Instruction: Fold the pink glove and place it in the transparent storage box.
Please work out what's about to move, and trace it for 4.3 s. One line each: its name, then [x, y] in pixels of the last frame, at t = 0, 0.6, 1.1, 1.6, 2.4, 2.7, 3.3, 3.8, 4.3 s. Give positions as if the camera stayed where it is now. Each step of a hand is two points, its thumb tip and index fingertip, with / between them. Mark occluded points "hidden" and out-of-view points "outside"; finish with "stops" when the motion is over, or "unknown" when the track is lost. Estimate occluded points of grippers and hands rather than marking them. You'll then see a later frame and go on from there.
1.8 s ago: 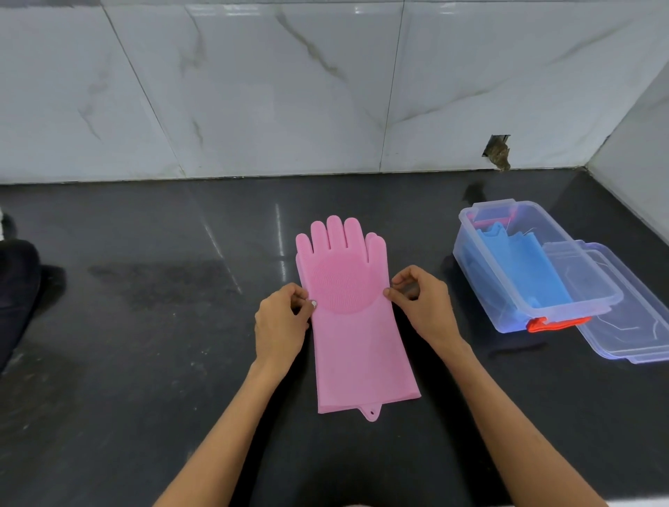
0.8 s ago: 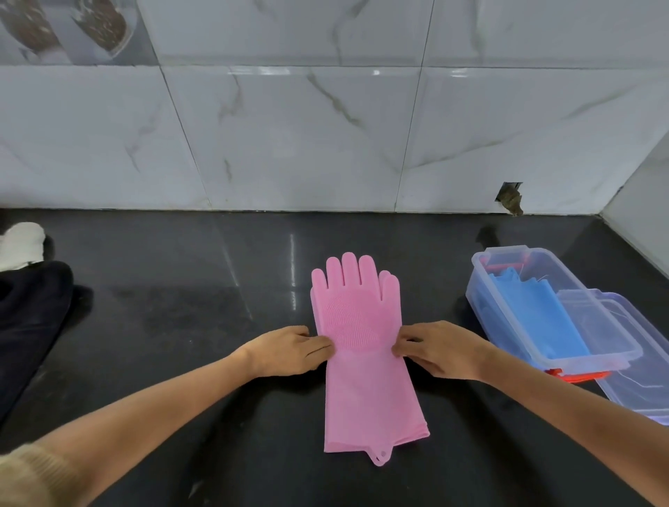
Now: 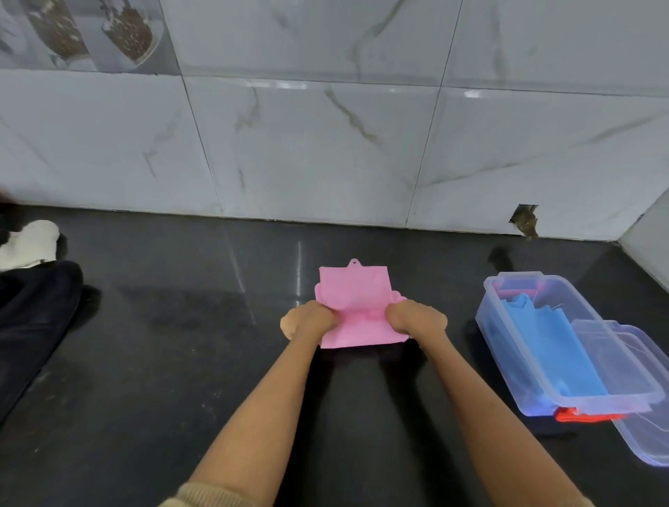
pink rubber glove: [360, 309] [361, 316] [362, 312] [365, 309] [362, 310] [334, 323] [441, 295] [570, 325] [568, 333]
left hand: [326, 319]/[324, 330] [313, 311]/[320, 326] [328, 299]/[322, 284] [333, 297]/[329, 311] [340, 298]/[331, 315] [312, 318]/[308, 322] [408, 280]/[388, 260] [540, 312]/[506, 286] [543, 325]/[519, 285]
right hand: [401, 311]/[394, 312] [408, 316]/[407, 330] [392, 306]/[402, 312] [399, 303]/[398, 331] [387, 296]/[391, 315] [359, 298]/[358, 307] [488, 266]/[483, 271] [604, 296]/[605, 305] [578, 320]/[573, 283]

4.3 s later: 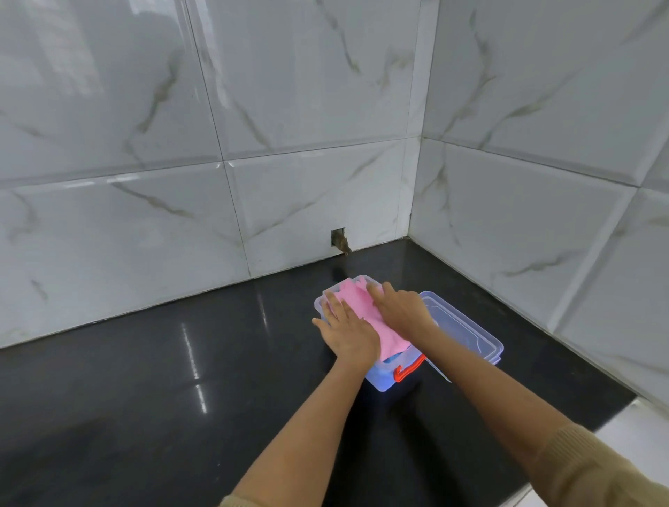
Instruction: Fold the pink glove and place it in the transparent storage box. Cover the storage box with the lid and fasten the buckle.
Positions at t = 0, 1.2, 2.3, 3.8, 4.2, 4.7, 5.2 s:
pink rubber glove: [371, 318] [223, 375] [208, 384] stops
transparent storage box with red buckles: [374, 339] [230, 385] [210, 397] stops
transparent plastic lid: [457, 331] [457, 331] [457, 331] [313, 324] [224, 361] [225, 368] [232, 371]
left hand: [357, 319]/[335, 295] [208, 361]/[197, 334] [332, 323]/[319, 290] [304, 290]/[315, 297] [177, 349]/[193, 343] [155, 366]/[172, 369] [165, 369]/[184, 368]
right hand: [380, 304]/[368, 279] [243, 364]/[225, 319] [363, 324]/[371, 293] [296, 308]/[300, 299] [224, 333]/[227, 319] [240, 346]/[241, 335] [246, 346]/[246, 339]

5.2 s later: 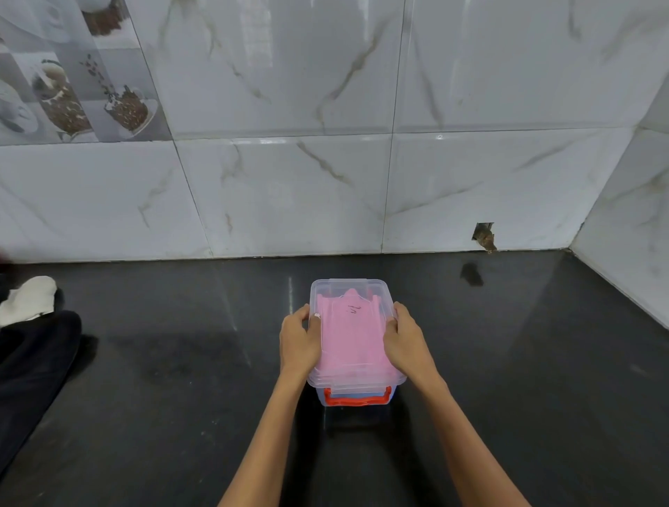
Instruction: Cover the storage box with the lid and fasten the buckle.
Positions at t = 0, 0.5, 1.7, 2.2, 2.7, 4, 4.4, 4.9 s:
pink rubber glove: [352, 337] [352, 337] [349, 353] [336, 339] stops
left hand: [317, 312]/[331, 316] [313, 318]/[329, 321] [355, 331]/[352, 306] [338, 323]/[329, 296] [334, 319]/[328, 294] [305, 315]/[259, 328] [300, 318]/[262, 314] [297, 318]/[271, 314]
right hand: [384, 315]/[383, 308] [387, 320]/[391, 302] [356, 302]/[333, 292] [353, 320]/[363, 295] [352, 326]/[362, 297] stops

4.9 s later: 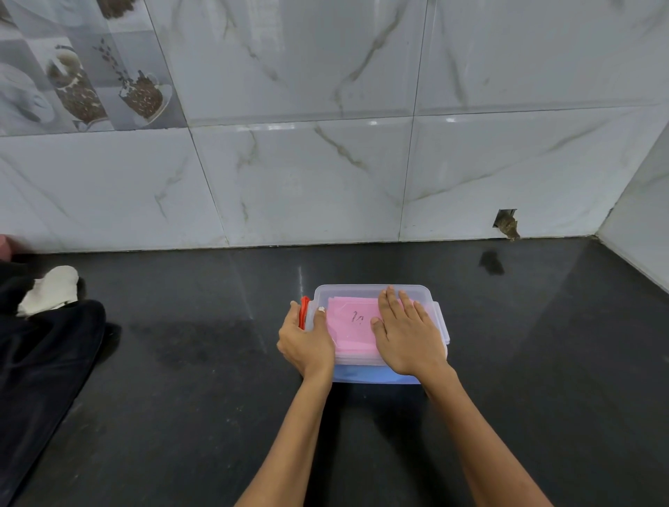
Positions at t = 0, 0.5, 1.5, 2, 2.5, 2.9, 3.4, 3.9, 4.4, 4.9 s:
pink rubber glove: [365, 327] [365, 327] [365, 327] [365, 327] [365, 327] [365, 327] [365, 327] [365, 327] [357, 340] [346, 341]
transparent storage box with red buckles: [374, 341] [374, 341] [374, 341] [374, 341] [374, 341] [374, 341] [374, 341] [374, 341] [365, 348] [347, 350]
transparent plastic lid: [374, 324] [374, 324] [374, 324] [374, 324] [374, 324] [374, 324] [374, 324] [374, 324] [365, 333] [347, 337]
left hand: [319, 307]/[292, 303] [318, 305]/[287, 283] [362, 306]/[347, 280] [361, 306]/[346, 279] [361, 305]/[346, 280] [362, 306]/[345, 280] [361, 307]/[344, 281] [345, 297]/[329, 266] [327, 329]/[287, 310] [280, 315]/[301, 307]
right hand: [374, 315]/[383, 286] [375, 316]/[384, 287] [425, 291]/[473, 267] [433, 306]/[420, 326] [423, 302]/[446, 301] [429, 303]/[434, 307] [397, 288]/[409, 258] [373, 313]/[381, 286] [359, 311]/[389, 292] [397, 304]/[375, 304]

